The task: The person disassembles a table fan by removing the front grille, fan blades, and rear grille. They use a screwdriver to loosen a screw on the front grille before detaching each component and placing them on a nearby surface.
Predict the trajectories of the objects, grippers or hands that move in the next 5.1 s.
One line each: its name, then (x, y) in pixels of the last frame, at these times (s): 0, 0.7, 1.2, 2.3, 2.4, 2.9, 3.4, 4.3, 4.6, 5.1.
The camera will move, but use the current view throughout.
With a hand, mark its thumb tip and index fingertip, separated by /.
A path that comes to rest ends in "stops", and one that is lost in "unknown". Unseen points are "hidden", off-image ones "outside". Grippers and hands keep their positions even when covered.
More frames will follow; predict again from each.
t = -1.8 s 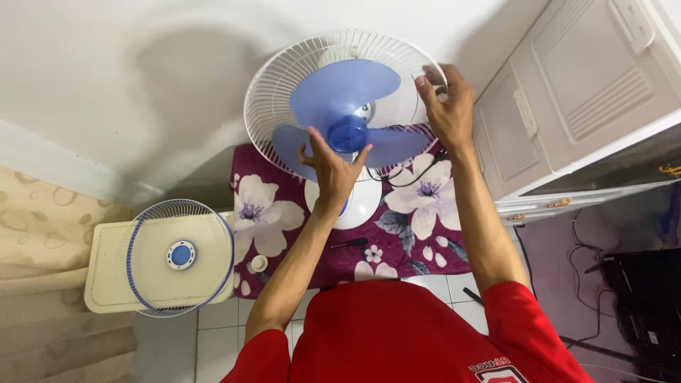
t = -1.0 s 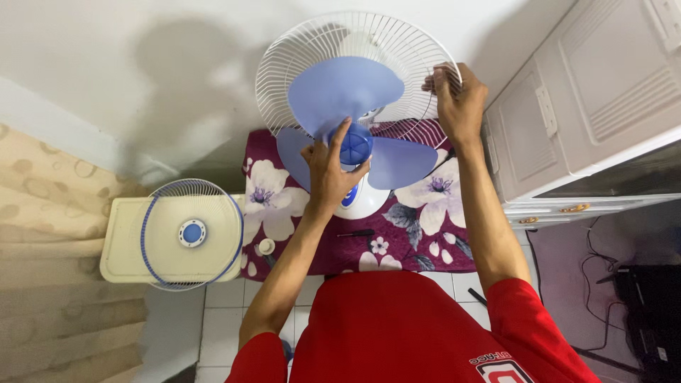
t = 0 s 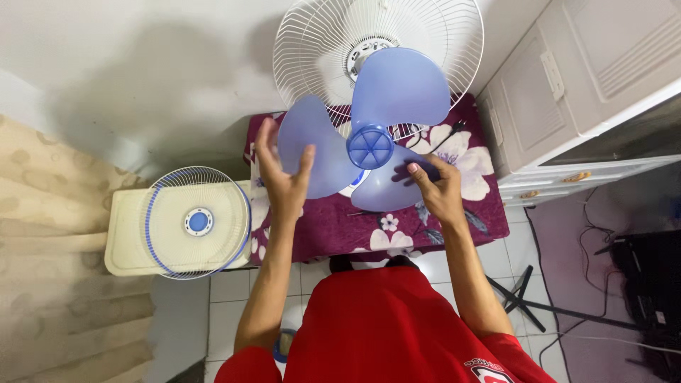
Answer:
blue three-blade fan propeller: (369, 146) (345, 241) (261, 256) (167, 220) (171, 219) (176, 218) (152, 221) stops
white plastic grille lock nut: (371, 57) (371, 57) (371, 57) (371, 57) (371, 57) (371, 57) (371, 57) (371, 57) (319, 78) (318, 72)
left hand: (312, 148)/(269, 122) (294, 265)/(265, 253) (222, 301)/(198, 298) (166, 254)/(149, 250) (169, 253)/(154, 249) (173, 249)/(161, 248) (183, 233)/(162, 218) (317, 117)/(304, 82) (317, 97)/(313, 65) (243, 62)/(197, 33)
right hand: (409, 166)/(405, 162) (413, 242)/(412, 235) (334, 235)/(331, 229) (217, 204)/(217, 192) (220, 204)/(220, 192) (222, 208)/(223, 197) (212, 220)/(206, 202) (354, 134)/(356, 124) (348, 102)/(348, 87) (307, 85)/(325, 60)

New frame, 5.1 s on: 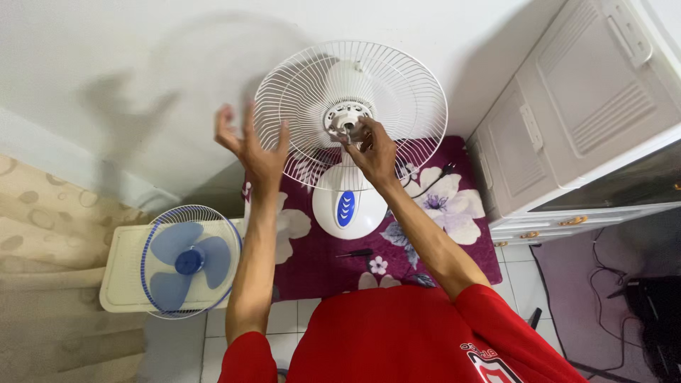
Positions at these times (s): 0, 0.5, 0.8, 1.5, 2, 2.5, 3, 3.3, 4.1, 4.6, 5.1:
left hand: (289, 122)/(255, 101) (268, 114)/(260, 86) (270, 113)/(264, 85) (348, 152)/(340, 124) (356, 137)/(341, 117) (361, 143)/(336, 121) (362, 136)/(335, 129) (351, 147)/(340, 125) (349, 152)/(332, 135) (348, 146)/(334, 125) (349, 149)/(329, 121)
right hand: (343, 138)/(360, 116) (335, 124)/(356, 107) (342, 133)/(350, 111) (413, 121)/(442, 107) (431, 112)/(419, 114) (432, 113)/(419, 115) (430, 114)/(416, 118) (431, 113)/(418, 116) (431, 112)/(419, 117) (428, 122)/(421, 122) (380, 150)/(386, 139)

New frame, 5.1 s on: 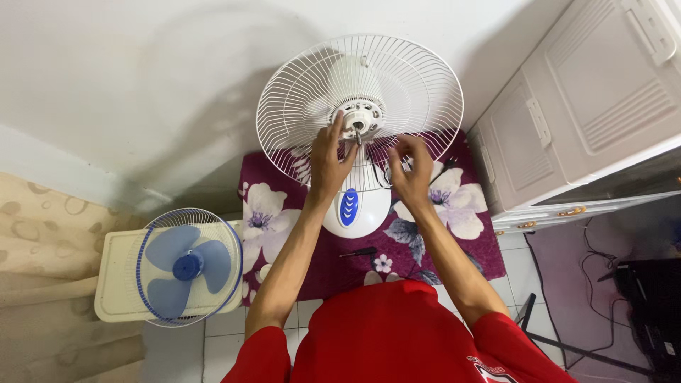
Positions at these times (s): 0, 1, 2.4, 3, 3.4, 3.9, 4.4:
left hand: (358, 146)/(338, 117) (357, 147)/(346, 117) (350, 139)/(343, 120) (349, 141)/(350, 129) (349, 141)/(350, 129) (349, 134)/(345, 122) (349, 135)/(345, 125)
right hand: (393, 147)/(399, 136) (366, 142)/(372, 118) stops

